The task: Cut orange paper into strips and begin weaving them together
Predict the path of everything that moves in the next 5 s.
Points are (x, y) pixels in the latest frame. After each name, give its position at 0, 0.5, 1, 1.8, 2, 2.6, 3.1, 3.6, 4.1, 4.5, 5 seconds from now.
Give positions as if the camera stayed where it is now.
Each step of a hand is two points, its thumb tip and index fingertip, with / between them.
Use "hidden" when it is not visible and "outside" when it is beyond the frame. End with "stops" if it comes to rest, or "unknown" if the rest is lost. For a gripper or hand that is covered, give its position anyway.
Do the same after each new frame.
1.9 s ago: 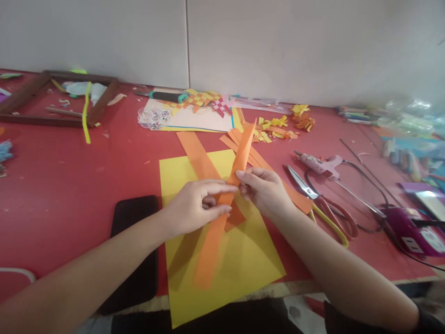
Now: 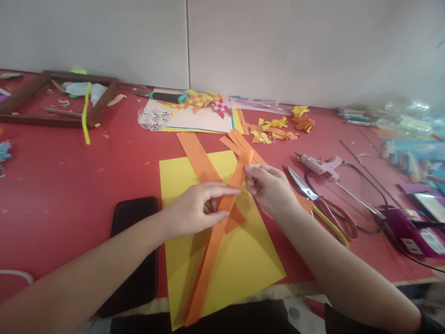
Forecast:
long orange paper strip: (218, 230) (213, 239) (213, 241) (245, 223) (249, 225) (258, 249) (261, 244) (240, 216) (231, 212) (215, 184) (203, 170)
left hand: (227, 213)/(241, 193) (226, 198)/(232, 197) (228, 204)/(236, 195) (222, 183)/(209, 146) (212, 168)/(208, 165) (228, 196)/(224, 196) (226, 186)/(219, 192) (202, 156)/(191, 160) (229, 191)/(226, 186) (212, 163)/(211, 169) (213, 164)/(211, 172)
right hand: (244, 167)/(249, 173) (228, 182)/(234, 188) (231, 178)/(236, 185) (225, 188)/(227, 187) (225, 195)/(228, 194) (228, 190)/(230, 193) (228, 191)/(232, 194) (228, 193)/(231, 195) (227, 191)/(231, 194) (229, 193)/(231, 195) (229, 194)/(233, 196)

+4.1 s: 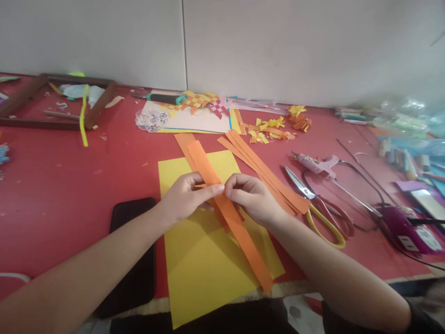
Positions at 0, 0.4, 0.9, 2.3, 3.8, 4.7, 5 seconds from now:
long orange paper strip: (229, 212) (213, 185) (200, 171) (256, 244) (242, 219) (240, 222) (233, 211)
left hand: (227, 191)/(224, 187) (209, 164)/(209, 169) (210, 165)/(208, 173) (226, 194)/(214, 194) (205, 164)/(199, 171) (225, 184)/(219, 184) (217, 172)/(212, 175)

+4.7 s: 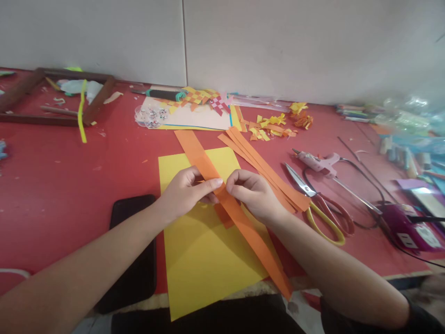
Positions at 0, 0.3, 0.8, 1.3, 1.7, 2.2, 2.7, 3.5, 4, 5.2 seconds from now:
long orange paper strip: (240, 219) (233, 207) (220, 188) (183, 156) (173, 164) (205, 181) (218, 197) (249, 223) (252, 247) (240, 252)
left hand: (226, 181)/(220, 181) (217, 169)/(212, 172) (226, 184)/(215, 182) (192, 147)/(189, 153) (159, 145)/(159, 151) (216, 168)/(206, 165) (227, 191)/(219, 196) (216, 170)/(213, 164) (233, 193)/(222, 191) (223, 185)/(219, 193)
right hand: (226, 187)/(230, 190) (227, 188)/(230, 191) (226, 186)/(229, 189) (228, 189)/(230, 191) (234, 189)/(236, 191) (241, 179)/(243, 183) (238, 173)/(230, 181) (228, 187)/(222, 189) (225, 181)/(228, 185) (225, 185)/(230, 191)

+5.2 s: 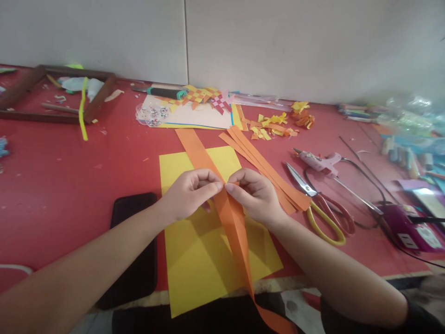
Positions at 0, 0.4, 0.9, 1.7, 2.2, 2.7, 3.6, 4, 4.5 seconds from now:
long orange paper strip: (241, 250) (240, 251) (238, 251) (235, 251) (243, 248) (238, 244) (231, 237) (232, 236) (240, 227)
left hand: (224, 184)/(220, 192) (224, 182)/(219, 190) (225, 184)/(219, 188) (222, 177)/(212, 190) (223, 175)/(217, 192) (221, 177)/(219, 188) (222, 178)/(211, 200) (222, 177)/(213, 198) (224, 180)/(211, 203)
right hand: (226, 184)/(231, 190) (226, 183)/(231, 189) (226, 183)/(233, 190) (229, 180)/(235, 189) (233, 176)/(237, 186) (231, 181)/(240, 190) (229, 182)/(237, 192) (231, 181)/(240, 191) (232, 178)/(240, 189)

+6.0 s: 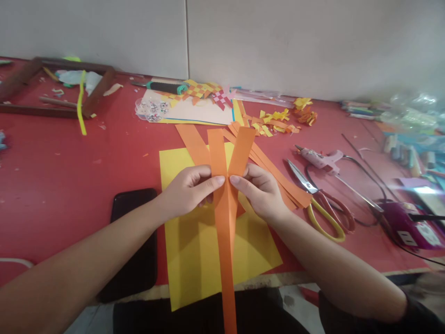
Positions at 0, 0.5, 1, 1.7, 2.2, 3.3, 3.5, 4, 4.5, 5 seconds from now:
long orange paper strip: (225, 218) (227, 213) (220, 208) (223, 198) (223, 200) (231, 198) (230, 196) (229, 194) stops
left hand: (224, 178)/(219, 190) (225, 173)/(215, 187) (228, 183)/(222, 193) (225, 176)/(223, 184) (223, 173)/(219, 184) (228, 179)/(211, 195) (226, 182)/(214, 192) (224, 176)/(220, 184) (229, 184)/(225, 189) (226, 175)/(212, 194)
right hand: (232, 176)/(240, 187) (234, 173)/(240, 185) (238, 169)/(238, 179) (230, 176)/(230, 181) (232, 174)/(232, 180) (234, 170)/(239, 182) (233, 174)/(234, 182) (235, 171)/(237, 181) (235, 178)/(230, 179) (236, 172)/(240, 183)

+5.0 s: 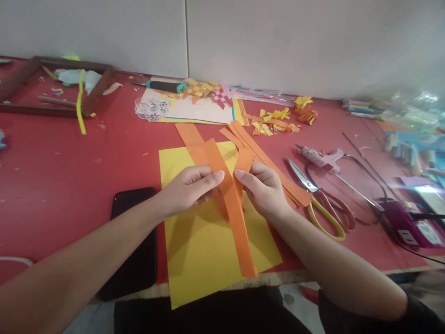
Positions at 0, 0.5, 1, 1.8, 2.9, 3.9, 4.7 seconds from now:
long orange paper strip: (230, 190) (230, 189) (232, 188) (227, 189) (226, 185) (225, 180) (212, 165)
left hand: (226, 174)/(212, 193) (227, 184)/(226, 190) (230, 185)/(225, 205) (223, 183)/(221, 193) (222, 179)/(217, 194) (229, 181)/(219, 201) (222, 173)/(212, 192)
right hand: (236, 170)/(239, 181) (232, 177)/(240, 191) (234, 170)/(239, 183) (232, 180)/(231, 188) (235, 175)/(238, 187) (234, 172)/(236, 184) (242, 168)/(243, 187)

